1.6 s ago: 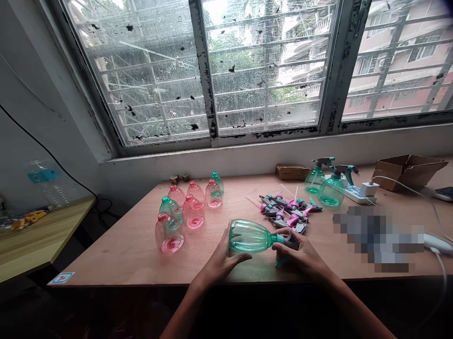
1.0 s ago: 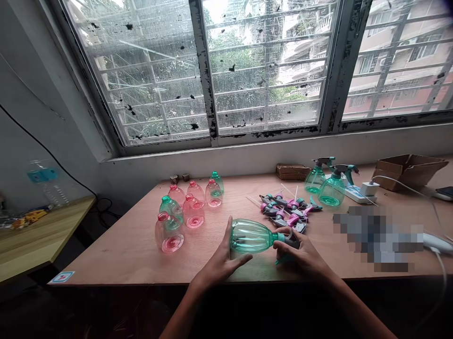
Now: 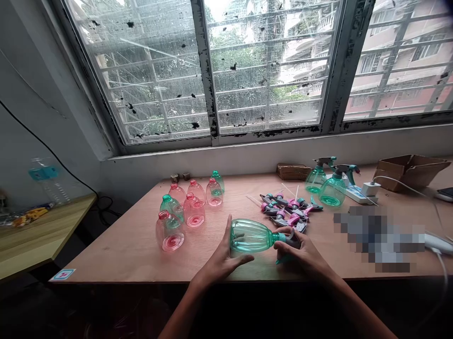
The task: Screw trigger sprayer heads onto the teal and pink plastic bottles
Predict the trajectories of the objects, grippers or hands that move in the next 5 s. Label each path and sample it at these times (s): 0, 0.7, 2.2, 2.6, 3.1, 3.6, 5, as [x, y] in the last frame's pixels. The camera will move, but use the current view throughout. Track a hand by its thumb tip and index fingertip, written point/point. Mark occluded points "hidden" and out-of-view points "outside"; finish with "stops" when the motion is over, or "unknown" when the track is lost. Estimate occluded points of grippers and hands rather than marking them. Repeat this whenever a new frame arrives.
left hand: [252, 255]/[229, 215] [251, 252]/[238, 217] [250, 250]/[241, 220] [250, 250]/[238, 218] [250, 248]/[245, 225] [250, 247]/[246, 225] [251, 253]/[242, 221]

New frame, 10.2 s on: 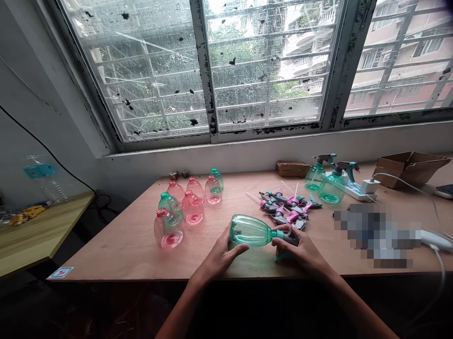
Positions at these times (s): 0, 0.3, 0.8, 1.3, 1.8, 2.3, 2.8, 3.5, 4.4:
left hand: [249, 245]/[246, 223] [250, 249]/[244, 220] [250, 247]/[248, 225] [249, 246]/[246, 222] [248, 247]/[239, 216] [250, 249]/[243, 220] [250, 248]/[241, 217] [250, 247]/[244, 220] [246, 247]/[235, 214]

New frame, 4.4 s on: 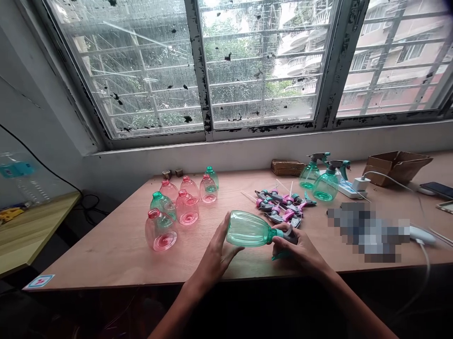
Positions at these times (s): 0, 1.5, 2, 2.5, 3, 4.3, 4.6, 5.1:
teal plastic bottle: [248, 229] [248, 233] [248, 232] [249, 233] [249, 233] [252, 232] [246, 247] [248, 239]
teal and grey trigger sprayer head: [285, 239] [284, 239] [285, 239] [285, 240] [285, 242] [293, 241] [302, 266] [292, 243]
left hand: [242, 247]/[231, 214] [239, 250]/[230, 227] [238, 250]/[233, 234] [239, 252]/[233, 233] [236, 248]/[232, 232] [239, 255]/[231, 228] [218, 253]/[233, 232] [232, 252]/[226, 224]
right hand: [274, 237]/[273, 233] [272, 240]/[272, 238] [271, 240]/[273, 242] [271, 240]/[274, 242] [271, 240]/[272, 240] [277, 243]/[278, 241] [280, 276]/[279, 253] [280, 240]/[275, 238]

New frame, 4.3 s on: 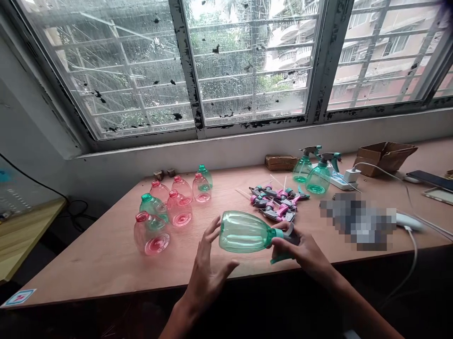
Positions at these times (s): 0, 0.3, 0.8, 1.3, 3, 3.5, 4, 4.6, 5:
teal plastic bottle: [245, 232] [238, 249] [240, 240] [215, 224] [283, 174] stops
teal and grey trigger sprayer head: [285, 239] [294, 268] [284, 243] [238, 182] [292, 153] stops
pink plastic bottle: [179, 209] [179, 209] [179, 209] [179, 209] [179, 209] [179, 209] [201, 216] [229, 224] [225, 228]
left hand: [232, 256]/[223, 229] [210, 256]/[226, 232] [225, 253]/[219, 224] [224, 241]/[214, 228] unknown
right hand: [271, 241]/[272, 238] [274, 275]/[272, 252] [273, 238]/[269, 236] [246, 208]/[238, 205] [279, 168]/[288, 166] [192, 192]/[191, 180] [198, 218]/[201, 202] [260, 221]/[259, 220] [271, 219]/[267, 209]

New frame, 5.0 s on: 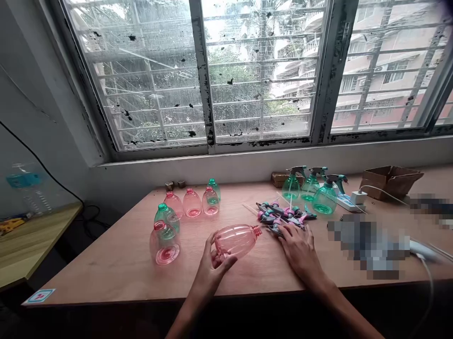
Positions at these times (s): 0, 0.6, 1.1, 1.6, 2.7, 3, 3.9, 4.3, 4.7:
pink plastic bottle: [236, 241] [230, 240] [230, 238] [241, 248] [247, 252] stops
pink and grey trigger sprayer head: [291, 231] [312, 229] [309, 229] [278, 243] [284, 258] stops
left hand: [233, 254]/[219, 231] [222, 244]/[218, 232] [222, 244]/[217, 232] [234, 258]/[224, 234] [244, 275]/[226, 231] [243, 274]/[227, 233] stops
right hand: [280, 236]/[276, 225] [323, 229]/[315, 228] [317, 228]/[310, 232] [277, 243]/[271, 237] [270, 262]/[272, 254] stops

